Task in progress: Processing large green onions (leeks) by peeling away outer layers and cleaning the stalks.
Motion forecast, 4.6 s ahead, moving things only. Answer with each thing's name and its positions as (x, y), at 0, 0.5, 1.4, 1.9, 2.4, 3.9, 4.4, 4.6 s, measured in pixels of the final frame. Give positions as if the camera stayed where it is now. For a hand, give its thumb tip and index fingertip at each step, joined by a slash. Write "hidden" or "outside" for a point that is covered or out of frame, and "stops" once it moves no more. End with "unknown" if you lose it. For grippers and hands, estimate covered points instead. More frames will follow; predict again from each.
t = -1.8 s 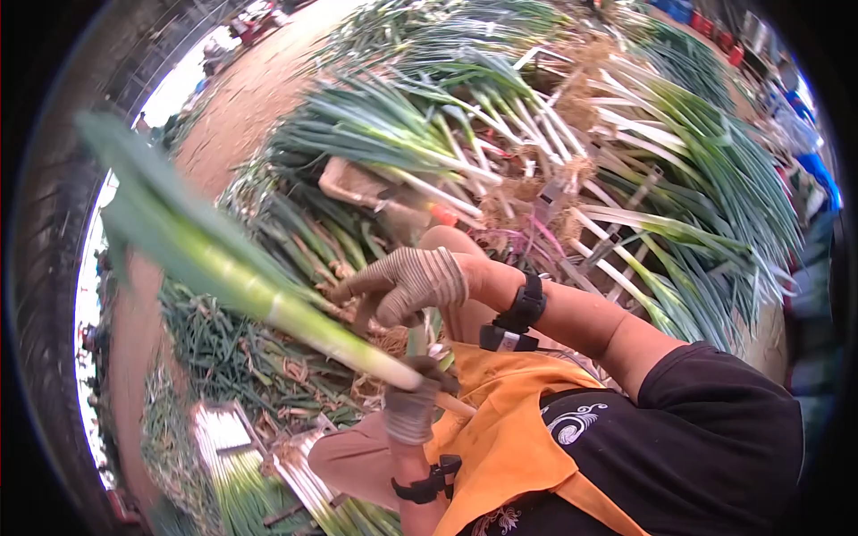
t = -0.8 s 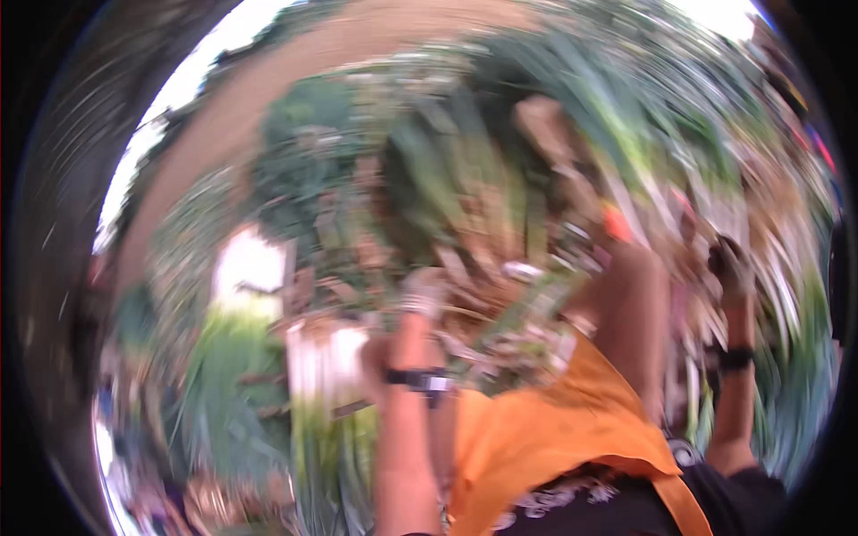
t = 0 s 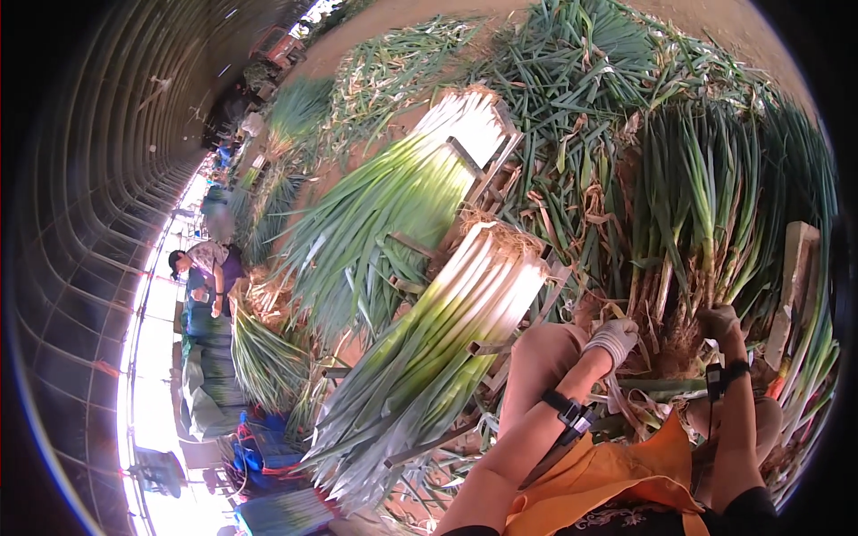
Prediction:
large green onion: (706, 241) (780, 218) (704, 298) (731, 400) (743, 371) (703, 357) (656, 347) (685, 346)
left hand: (643, 337)/(645, 333) (659, 375)/(666, 371) (694, 332)/(711, 329) (705, 430)/(712, 422) (670, 430)/(661, 415) (729, 351)/(729, 282) (676, 335)/(674, 295) (699, 323)/(687, 285)
right hand: (712, 322)/(712, 319) (768, 300)/(761, 294) (636, 461)/(644, 436) (632, 492)/(636, 474) (632, 498)/(638, 477) (707, 382)/(695, 374) (672, 409)/(665, 398) (695, 397)/(691, 376)

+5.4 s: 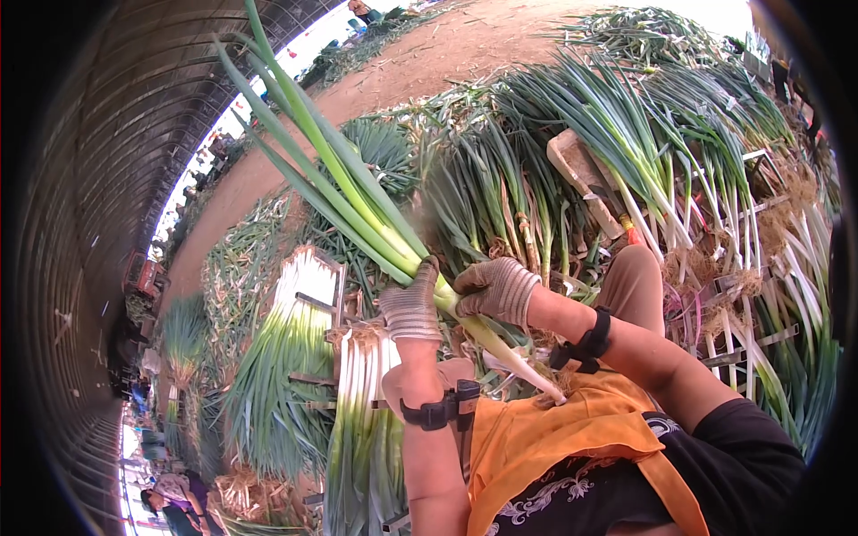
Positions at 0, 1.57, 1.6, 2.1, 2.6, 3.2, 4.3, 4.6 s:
large green onion: (426, 275) (286, 319) (291, 318) (304, 284) (275, 272) (349, 257) (394, 268) (353, 274)
left hand: (427, 261)/(421, 265) (246, 337)/(277, 288) (249, 338)/(280, 291) (256, 272)/(301, 241) (235, 251)/(266, 235) (387, 302)/(389, 250) (439, 326)/(413, 296) (442, 341)/(444, 324)
right hand: (464, 308)/(457, 298) (442, 357)/(442, 365) (442, 356)/(443, 365) (530, 351)/(532, 349) (500, 308)/(486, 297) (505, 343)/(478, 373) (502, 328)/(486, 300) (490, 319)/(477, 278)

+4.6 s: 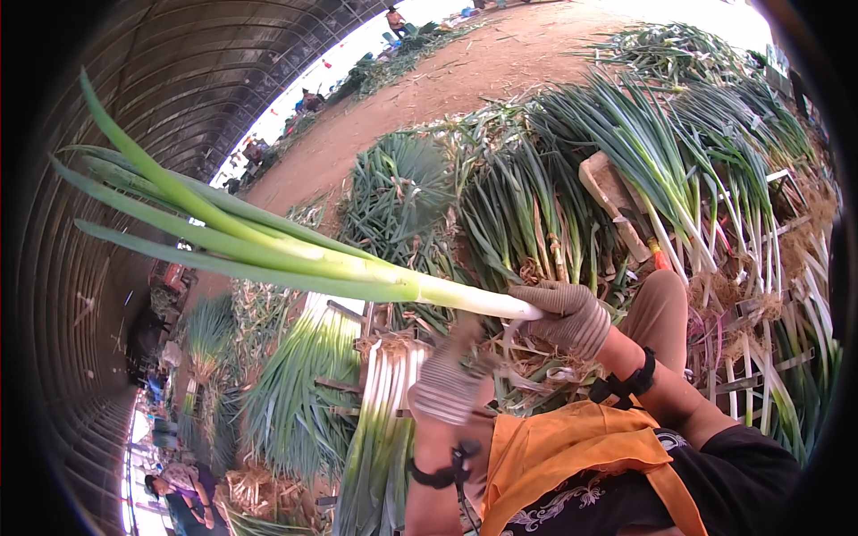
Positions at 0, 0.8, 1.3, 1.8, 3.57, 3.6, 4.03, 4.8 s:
large green onion: (395, 284) (377, 286) (363, 320) (356, 311) (295, 367) (298, 368) (228, 404) (410, 447)
left hand: (474, 353)/(477, 337) (554, 412)/(558, 405) (343, 324)/(347, 265) (332, 282)/(337, 264) (280, 351)/(288, 328) (286, 351)/(295, 328) (224, 400)/(213, 376) (420, 434)/(429, 408)
right hand: (522, 334)/(512, 295) (497, 333)/(484, 302) (485, 369)/(471, 339) (480, 382)/(462, 352) (550, 335)/(553, 335) (546, 321)/(549, 323) (596, 337)/(589, 331) (472, 327)/(466, 334)

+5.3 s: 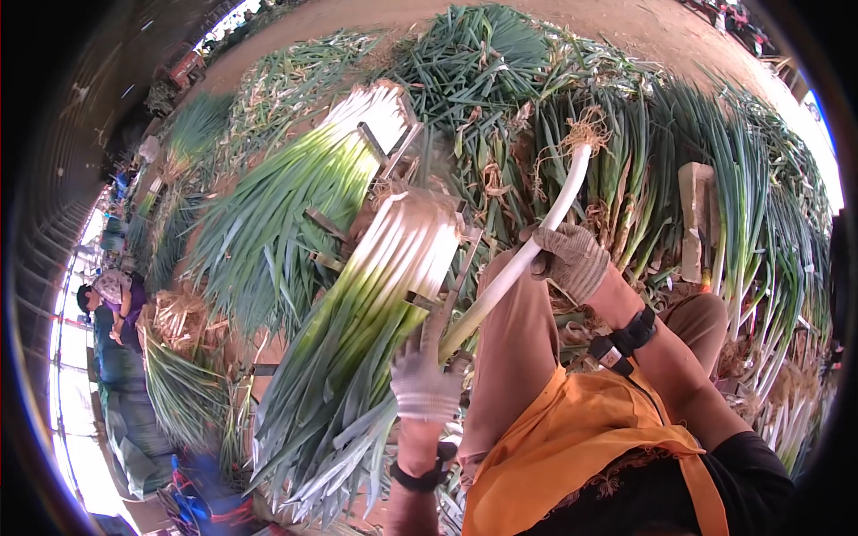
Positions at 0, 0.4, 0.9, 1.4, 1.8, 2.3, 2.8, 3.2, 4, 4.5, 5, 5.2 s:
large green onion: (442, 351) (313, 328) (330, 313) (318, 309) (388, 250) (388, 250) hidden hidden hidden hidden hidden hidden
large green onion: hidden hidden (564, 205) (564, 205) (574, 208) (606, 185) (598, 189) (605, 142) (588, 163) (532, 40) (589, 141) (598, 163)
left hand: (451, 344)/(428, 318) (318, 338)/(307, 315) (335, 325)/(327, 314) (315, 321)/(312, 317) (492, 191)/(488, 186) (520, 211)/(520, 209) (561, 195)/(586, 205) (584, 227)/(585, 232) (684, 175)/(663, 129) unknown
right hand: (541, 233)/(530, 237) (543, 213)/(536, 212) (603, 280)/(599, 282) (578, 308)/(576, 312) (572, 256)/(573, 258) (588, 266)/(582, 272) (585, 358)/(585, 343) (614, 330)/(611, 316) (594, 320)/(586, 311) (600, 290)/(594, 273) (571, 319)/(576, 294) (591, 324)/(592, 297)

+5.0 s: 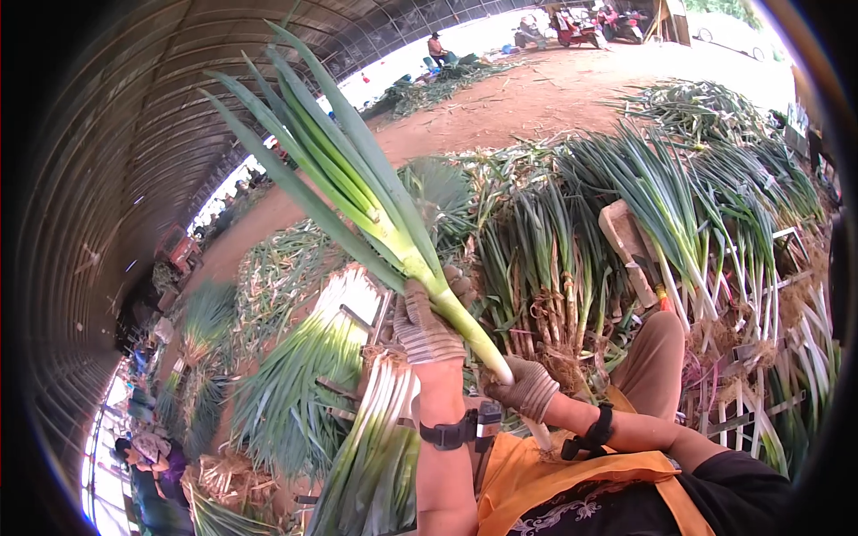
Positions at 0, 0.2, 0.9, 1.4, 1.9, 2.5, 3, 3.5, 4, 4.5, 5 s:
large green onion: (432, 284) (450, 291) (431, 326) (417, 300) (433, 326) (416, 335) (399, 460) (446, 479) (491, 446) (497, 461) (450, 453)
left hand: (409, 280)/(434, 273) (434, 294)/(455, 282) (460, 347)/(452, 357) (522, 385)/(525, 385) (444, 375)/(450, 356) (470, 392)/(473, 397) (439, 439)/(436, 428) (463, 477)/(452, 476) (506, 458)/(502, 464) (526, 462)/(518, 464) (472, 459)/(463, 460)
right hand: (487, 392)/(489, 375) (504, 389)/(501, 371) (511, 392)/(512, 379) (529, 380)/(508, 376) (499, 423)/(491, 411) (506, 412)/(498, 396) (529, 412)/(521, 410) (570, 269)/(568, 269) (517, 374)/(512, 368) (529, 281)/(525, 286) (587, 269)/(584, 271)

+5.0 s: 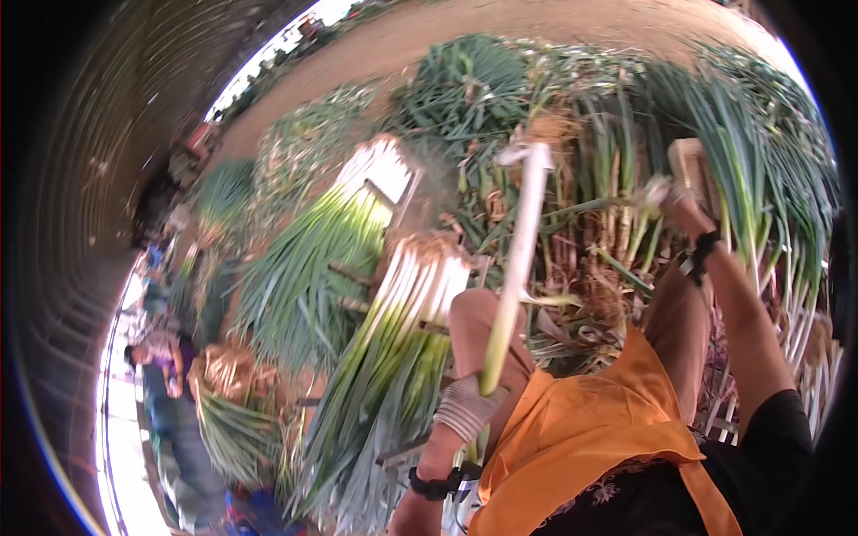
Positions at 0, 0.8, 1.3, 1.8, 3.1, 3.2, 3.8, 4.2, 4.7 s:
large green onion: (487, 385) (495, 387) (523, 392) (489, 406) (529, 389) (530, 401) (534, 397) (554, 402) (458, 369)
left hand: (505, 390)/(495, 386) (514, 391)/(513, 385) (536, 417)/(537, 402) (505, 411)/(513, 395) (549, 392)/(545, 393) (556, 402)/(550, 407) (555, 401)/(553, 398) (574, 409)/(564, 409) (468, 362)/(485, 352)
right hand: (667, 200)/(663, 200) (564, 280)/(554, 289) (687, 79)/(687, 82) (617, 254)/(621, 245) (612, 217)/(605, 219) (634, 194)/(636, 193) (665, 189)/(614, 184) (686, 148)/(683, 143) (692, 221)/(681, 197)

